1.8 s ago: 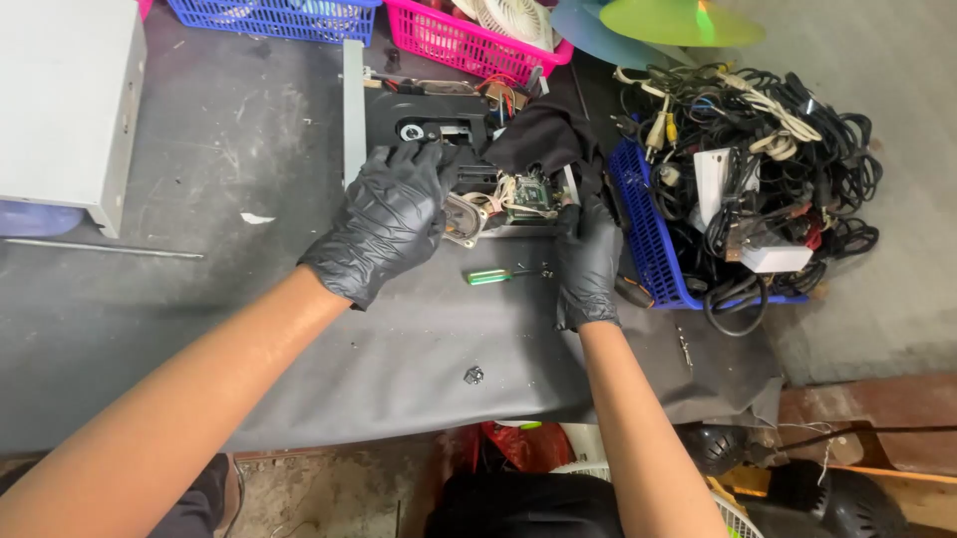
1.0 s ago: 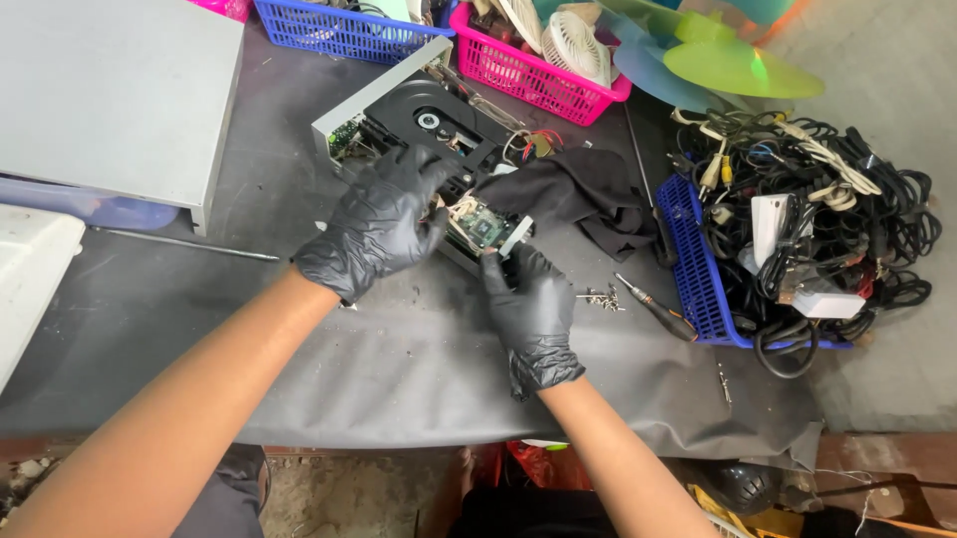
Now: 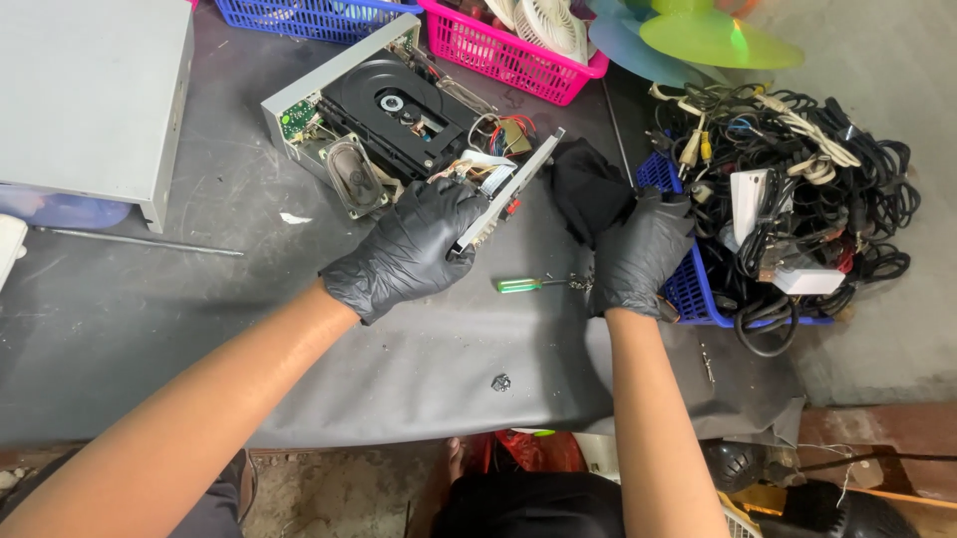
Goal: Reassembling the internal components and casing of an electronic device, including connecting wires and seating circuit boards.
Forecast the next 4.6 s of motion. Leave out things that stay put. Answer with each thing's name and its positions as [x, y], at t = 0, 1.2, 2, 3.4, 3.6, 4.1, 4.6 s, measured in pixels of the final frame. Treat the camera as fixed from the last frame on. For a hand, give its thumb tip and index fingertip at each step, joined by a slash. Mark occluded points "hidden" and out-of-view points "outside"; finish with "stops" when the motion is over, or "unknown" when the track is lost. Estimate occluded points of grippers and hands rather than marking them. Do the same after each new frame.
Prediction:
open DVD player chassis: [414, 142] [411, 139] [411, 146] [401, 158] stops
thin metal antenna rod: [142, 241] [142, 241] [142, 241] [142, 241] [142, 241] [260, 241] [283, 224]
left hand: [470, 251]/[485, 212] [428, 250]/[440, 227] [374, 239]/[383, 228] [296, 212]/[313, 204] [264, 245]/[264, 235] [169, 258]/[171, 266] [181, 258]/[179, 247]
right hand: [632, 214]/[646, 194] [466, 227]/[464, 207] [434, 215]/[428, 197] [312, 214]/[321, 182] [275, 244]/[230, 183] [234, 257]/[224, 234] [240, 243]/[228, 227]

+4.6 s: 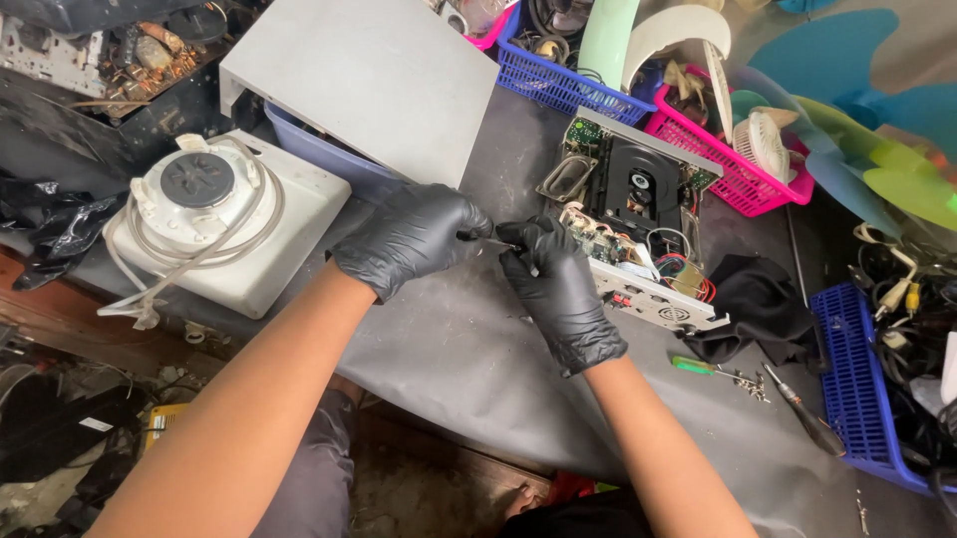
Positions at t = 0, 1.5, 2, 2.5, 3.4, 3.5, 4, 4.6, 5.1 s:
thin metal antenna rod: [496, 244] [617, 242] [600, 267] [590, 277] stops
left hand: [476, 251]/[473, 243] [646, 244]/[650, 234] [587, 262]/[596, 249] [571, 279]/[590, 250] [580, 278]/[578, 250] [582, 272]/[580, 246] [568, 270]/[579, 246] stops
right hand: [507, 253]/[504, 238] [628, 268]/[631, 249] [649, 290]/[644, 274] [630, 297]/[619, 284] [628, 296]/[616, 280] [625, 299]/[616, 278] [620, 299]/[614, 278] [617, 294]/[619, 277] [612, 301]/[612, 278]

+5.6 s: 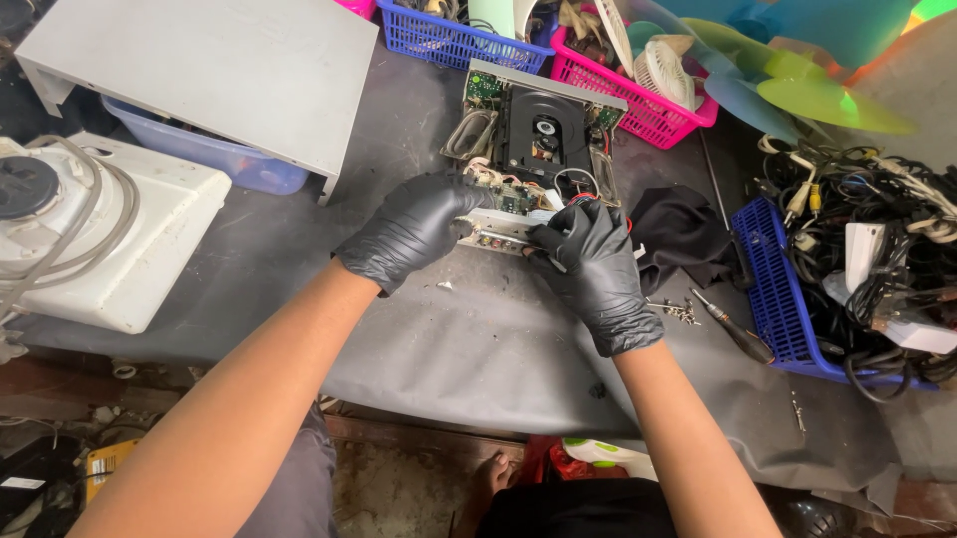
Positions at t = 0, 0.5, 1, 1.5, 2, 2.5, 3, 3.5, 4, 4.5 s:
right hand: [536, 261]/[535, 240] [537, 275]/[540, 247] [561, 257]/[565, 247] [567, 251]/[575, 246] [556, 255]/[572, 245] stops

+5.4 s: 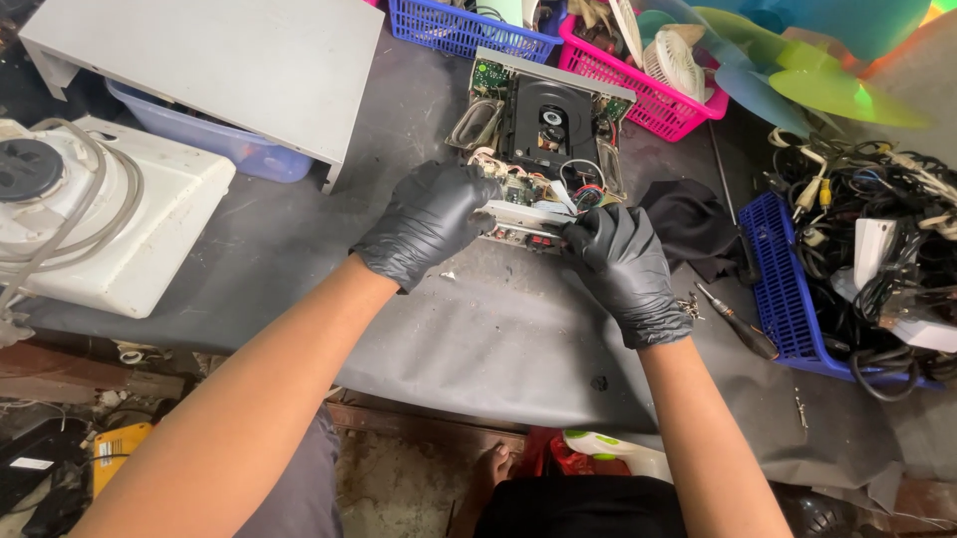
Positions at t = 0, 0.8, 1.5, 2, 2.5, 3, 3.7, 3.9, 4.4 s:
thin metal antenna rod: [529, 230] [546, 236] [532, 233] [528, 231] [561, 242] [539, 235] stops
green-handled screwdriver: hidden [618, 297] hidden hidden hidden hidden [677, 291] [664, 288] hidden
left hand: [488, 219]/[482, 204] [489, 220]/[481, 207] [481, 225]/[481, 206] [476, 230]/[488, 194] [582, 252]/[588, 189] [674, 317]/[677, 288] [673, 267]/[673, 267] [658, 271]/[661, 277] [670, 282]/[680, 271]
right hand: [564, 257]/[577, 239] [602, 266]/[606, 221] [569, 259]/[567, 212] [568, 258]/[564, 209] [603, 274]/[601, 237] [722, 303]/[724, 283] [709, 301]/[708, 278] [711, 307]/[705, 286] [688, 315]/[684, 295]

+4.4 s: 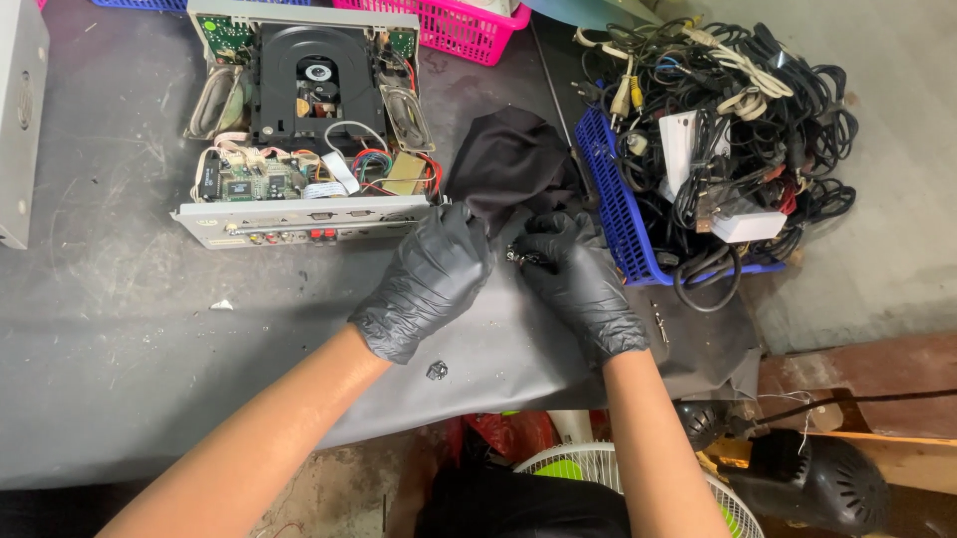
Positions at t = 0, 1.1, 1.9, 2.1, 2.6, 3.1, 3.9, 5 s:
left hand: [467, 243]/[474, 229] [488, 248]/[485, 241] [485, 258]/[486, 244] [483, 260]/[485, 244] [480, 260]/[485, 247] [487, 252]/[488, 249] [480, 250]/[484, 236] [495, 245]/[486, 235]
right hand: [518, 266]/[514, 243] [510, 259]/[508, 239] [516, 252]/[507, 236] [506, 250]/[501, 234] [510, 256]/[501, 240] [520, 249]/[514, 234] [519, 238]/[519, 248] [501, 262]/[496, 241]

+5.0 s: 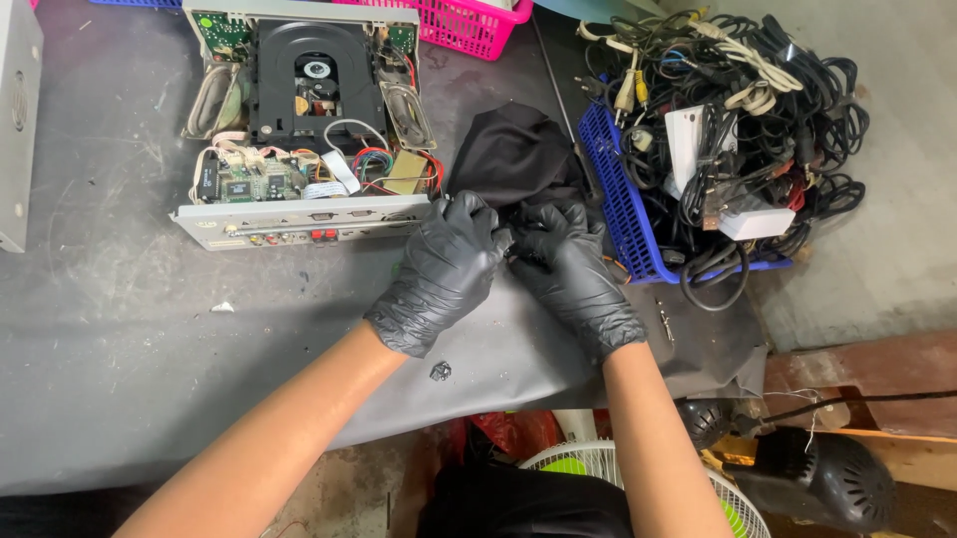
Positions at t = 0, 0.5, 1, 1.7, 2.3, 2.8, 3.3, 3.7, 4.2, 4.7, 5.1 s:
small metal screw: [511, 244] [519, 240] [509, 249] [509, 244] [511, 235] [507, 231] [512, 238] [513, 236] [528, 231] [521, 239] [528, 235]
left hand: [498, 246]/[489, 236] [495, 257]/[498, 246] [491, 250]/[495, 248] [495, 243]/[502, 234] [508, 233]/[508, 221] [498, 230]/[499, 217] [499, 234]/[500, 225] [505, 235]/[506, 225] [493, 246]/[491, 243] [512, 246]/[488, 258] [501, 246]/[500, 245]
right hand: [504, 263]/[499, 242] [518, 243]/[516, 242] [518, 249]/[516, 227] [515, 260]/[519, 240] [511, 236]/[513, 227] [503, 230]/[506, 224] [517, 236]/[513, 236] [503, 238]/[514, 232] [527, 223]/[529, 228] [521, 238]/[524, 231] [520, 225]/[524, 221]

